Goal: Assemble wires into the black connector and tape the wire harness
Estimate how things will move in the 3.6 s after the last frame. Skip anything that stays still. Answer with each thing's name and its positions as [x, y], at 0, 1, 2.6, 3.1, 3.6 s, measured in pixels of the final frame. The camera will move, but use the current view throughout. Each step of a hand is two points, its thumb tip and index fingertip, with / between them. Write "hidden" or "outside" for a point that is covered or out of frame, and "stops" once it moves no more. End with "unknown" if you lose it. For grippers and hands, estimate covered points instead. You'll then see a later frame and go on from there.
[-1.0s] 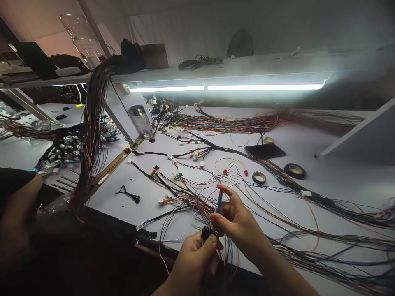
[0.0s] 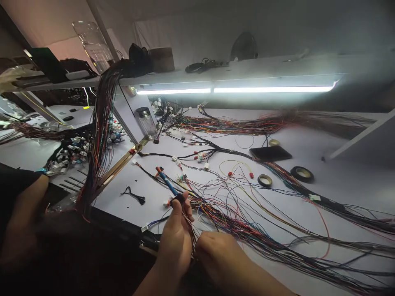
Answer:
wire harness with black connector: [184, 210] [137, 200] [185, 189] [225, 221] [121, 210]
blue pin tool with red tip: [168, 183] [77, 161] [191, 169] [251, 201] hidden
left hand: [179, 199]/[186, 194] [86, 172]/[102, 168] [185, 183]/[186, 194] [228, 230]/[224, 233] [108, 164]/[112, 166]
right hand: [198, 249]/[202, 258] [304, 179]/[303, 182] unknown

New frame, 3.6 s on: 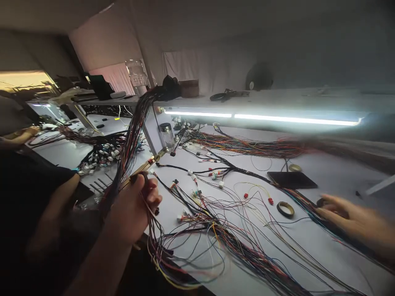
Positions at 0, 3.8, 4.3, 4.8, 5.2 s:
wire harness with black connector: [153, 218] hidden hidden [197, 211] [213, 225]
right hand: [318, 208]/[316, 200] [225, 186]/[226, 185] [280, 221]/[275, 221] outside [285, 295]/outside

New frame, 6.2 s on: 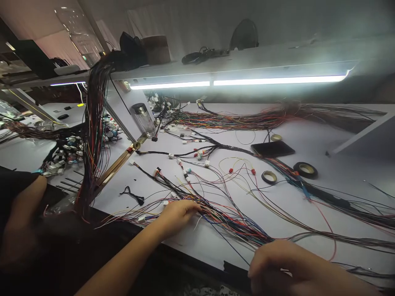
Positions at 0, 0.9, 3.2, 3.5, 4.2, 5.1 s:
wire harness with black connector: [210, 214] [213, 215] [188, 211] [188, 204] [130, 201] [159, 217]
left hand: [194, 210]/[201, 212] [197, 214]/[198, 216] [180, 238]/[189, 222] [65, 240]/[74, 237] [119, 220]/[121, 199] [155, 202]/[163, 218]
right hand: [264, 278]/[253, 284] [286, 230]/[256, 216] unknown

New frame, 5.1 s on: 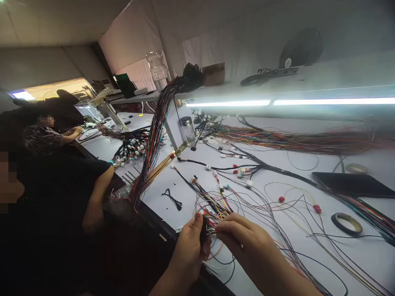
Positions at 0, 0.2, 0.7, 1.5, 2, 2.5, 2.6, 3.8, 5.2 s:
wire harness with black connector: [206, 229] [209, 232] [212, 236] [222, 243] [219, 238] [222, 244] [223, 244] [222, 245] [234, 168]
left hand: [202, 212]/[207, 230] [203, 215]/[210, 235] [206, 218]/[215, 238] [220, 233]/[225, 241] [210, 222]/[216, 229] [218, 231]/[223, 237] [220, 232]/[224, 239] [216, 229]/[221, 239] [84, 117]/[121, 118]
right hand: [219, 232]/[215, 235] [223, 230]/[220, 237] [230, 235]/[227, 244] [230, 234]/[229, 243] [235, 241]/[235, 251] [234, 241]/[236, 253] [234, 240]/[235, 253] [232, 241]/[229, 249] [227, 136]/[225, 156]

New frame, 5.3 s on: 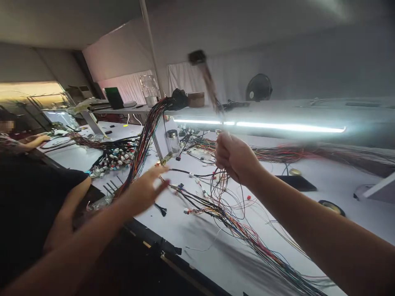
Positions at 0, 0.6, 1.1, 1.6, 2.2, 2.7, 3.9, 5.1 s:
wire harness with black connector: [221, 160] [217, 168] [183, 176] [182, 172] [185, 180] [183, 184] [175, 189] [238, 106]
left hand: [155, 166]/[155, 162] [192, 181]/[190, 177] [168, 164]/[179, 161] [182, 159]/[180, 156] [181, 157]/[179, 155] [180, 165]/[178, 164] [165, 176]/[164, 176] [244, 135]/[240, 159]
right hand: [220, 132]/[219, 145] [212, 137]/[209, 147] [175, 161]/[176, 171] [202, 209]/[193, 205] [225, 223]/[217, 223] [212, 217]/[207, 216] [223, 194]/[215, 196] [228, 88]/[221, 105]

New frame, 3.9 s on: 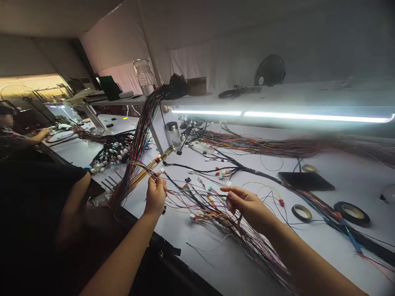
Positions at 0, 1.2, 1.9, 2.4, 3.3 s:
wire harness with black connector: [173, 189] [249, 89] [154, 65] [153, 97] [211, 128]
left hand: [161, 175]/[161, 174] [256, 132]/[248, 165] [143, 31]/[129, 71] [132, 15]/[123, 64] [210, 133]/[218, 136]
right hand: [225, 197]/[217, 198] [236, 58]/[223, 87] [150, 52]/[146, 98] [167, 110]/[181, 146] [210, 113]/[205, 100]

